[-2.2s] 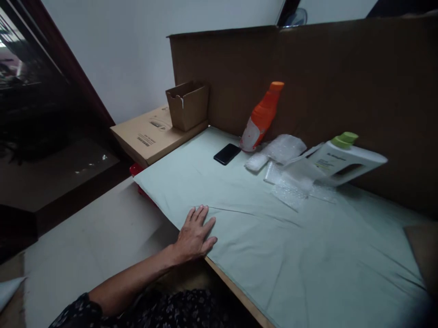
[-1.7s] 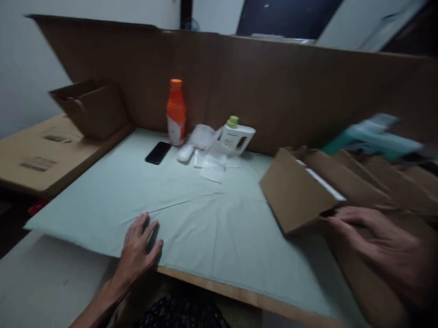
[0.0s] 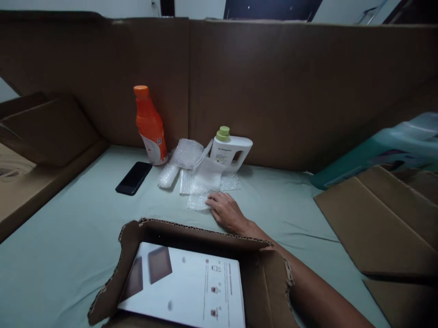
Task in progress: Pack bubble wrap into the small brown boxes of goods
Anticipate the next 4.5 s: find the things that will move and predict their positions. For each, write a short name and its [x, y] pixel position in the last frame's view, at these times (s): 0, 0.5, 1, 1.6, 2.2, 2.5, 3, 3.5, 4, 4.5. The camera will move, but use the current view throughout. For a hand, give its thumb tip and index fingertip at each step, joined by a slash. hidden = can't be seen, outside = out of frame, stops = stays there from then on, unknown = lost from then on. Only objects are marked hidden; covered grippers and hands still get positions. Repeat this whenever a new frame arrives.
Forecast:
brown box with white product carton: [196, 288] [198, 284] [189, 290] [199, 219] [199, 219] [199, 219] [205, 207] [207, 191] stops
long bubble wrap strip: [204, 190] [299, 253] [318, 307] [282, 261] outside outside [182, 274] [190, 265] outside outside
right hand: [209, 208]/[204, 207] [332, 268]/[313, 261] outside/[237, 289] [291, 271]/[292, 254] outside outside [228, 231]/[227, 223] [214, 282]/[212, 247] outside [207, 237]/[208, 237]

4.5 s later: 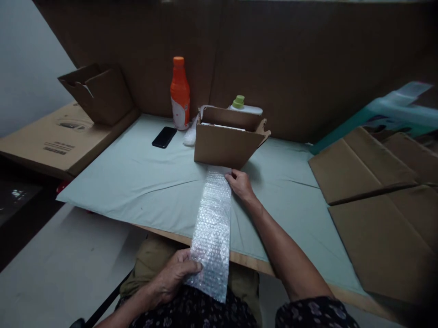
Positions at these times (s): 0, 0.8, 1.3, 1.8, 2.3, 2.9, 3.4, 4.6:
long bubble wrap strip: [214, 232] [214, 204] [215, 201] [215, 205] [214, 204] [210, 206] [211, 227] [254, 137]
left hand: [203, 266]/[207, 265] [200, 250]/[204, 237] [199, 230]/[210, 225] [206, 219]/[208, 210] [207, 215]/[210, 204] [202, 210]/[197, 195] [209, 228]/[203, 203] [207, 133]/[216, 131]
right hand: [224, 171]/[224, 174] [223, 220]/[224, 206] [222, 239]/[217, 229] [221, 234]/[217, 226] [220, 228]/[216, 218] [219, 217]/[214, 209] [223, 226]/[216, 212] [250, 140]/[254, 139]

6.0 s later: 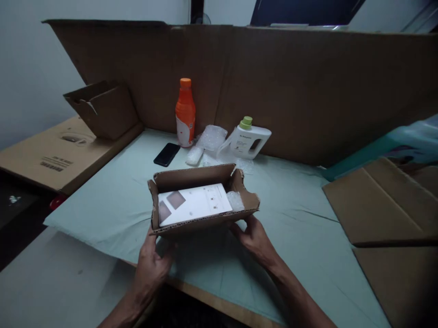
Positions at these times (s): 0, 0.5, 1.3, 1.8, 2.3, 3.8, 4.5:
brown box with white product carton: [201, 200] [208, 198] [47, 152] [64, 141] hidden hidden [67, 138]
brown box with red snack bag: [404, 287] [404, 287] hidden hidden hidden [328, 300] [273, 225]
right hand: [225, 218]/[225, 208] [231, 220]/[232, 213] [83, 145]/[92, 127] [127, 185]/[123, 173] [180, 216]/[176, 209] outside [284, 263]/[285, 257]

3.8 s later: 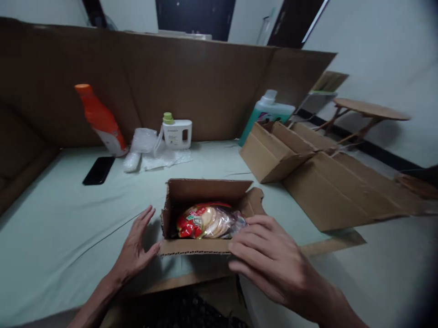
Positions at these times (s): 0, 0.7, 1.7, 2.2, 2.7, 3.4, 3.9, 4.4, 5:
brown box with red snack bag: [209, 219] [202, 191] [200, 184] [193, 173] [192, 174] [179, 161] [175, 162] stops
short bubble wrap sheet: [144, 140] [144, 140] [148, 138] [123, 209] [123, 207] [121, 200] [126, 209] [178, 233] [180, 232]
left hand: [158, 238]/[153, 211] [169, 228]/[159, 201] [140, 134]/[145, 129] [94, 239]/[104, 231] [137, 208]/[133, 186] [153, 198]/[146, 175] [119, 240]/[127, 232] [172, 277]/[180, 266] [167, 250]/[167, 233]
right hand: [248, 253]/[239, 249] [218, 215]/[221, 211] [217, 196]/[217, 195] [212, 192]/[211, 191] [210, 194]/[211, 191] [204, 200]/[206, 181] [206, 197]/[206, 190] [196, 276]/[177, 262] [193, 264]/[186, 245]

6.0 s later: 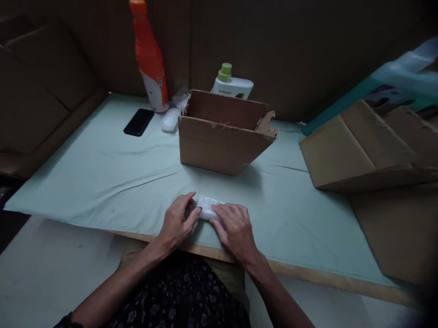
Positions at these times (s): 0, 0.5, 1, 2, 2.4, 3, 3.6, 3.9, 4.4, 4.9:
brown box with red snack bag: [224, 133] [224, 133] [224, 133] [232, 140] [234, 135] [211, 155] [208, 156] [142, 155] [70, 109] [87, 94]
short bubble wrap sheet: [208, 207] [210, 220] [234, 218] [209, 138] [201, 114] [172, 138] [166, 153] [99, 165] hidden hidden
left hand: [196, 208]/[196, 196] [210, 226]/[212, 217] [205, 201]/[210, 172] [187, 145]/[197, 137] [189, 150]/[177, 121] [185, 175]/[170, 151] [169, 196]/[148, 151] [123, 193]/[81, 167] [86, 135]/[26, 125] [99, 119]/[52, 109]
right hand: [212, 216]/[208, 208] [213, 222]/[214, 208] [243, 214]/[242, 202] unknown

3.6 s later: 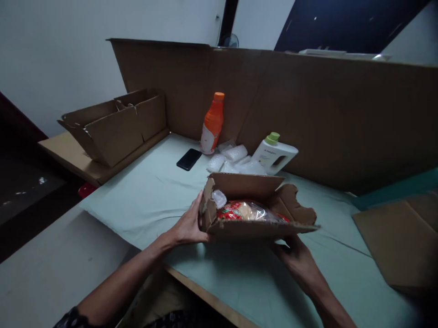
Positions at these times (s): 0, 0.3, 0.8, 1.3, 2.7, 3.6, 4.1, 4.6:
brown box with red snack bag: [253, 210] [192, 190] [148, 142] [160, 133] [162, 129] stops
short bubble wrap sheet: [218, 198] [162, 193] hidden hidden hidden hidden hidden hidden
black smartphone: [189, 159] [189, 159] [189, 159] [189, 159] [200, 160] [209, 166] stops
brown box with red goods: [404, 246] [404, 246] [404, 246] [404, 246] [404, 246] [404, 246] [385, 247] [367, 249]
left hand: [212, 240]/[201, 190] [172, 223]/[147, 189] [152, 163]/[122, 149] [163, 152]/[138, 140] [194, 168]/[192, 157] [206, 174]/[195, 166] [204, 252]/[206, 231] [208, 256]/[204, 226]
right hand: [268, 237]/[271, 229] [215, 205]/[216, 188] [187, 206]/[182, 196] [187, 205]/[181, 200] [186, 207]/[181, 204] [176, 214]/[177, 213] unknown

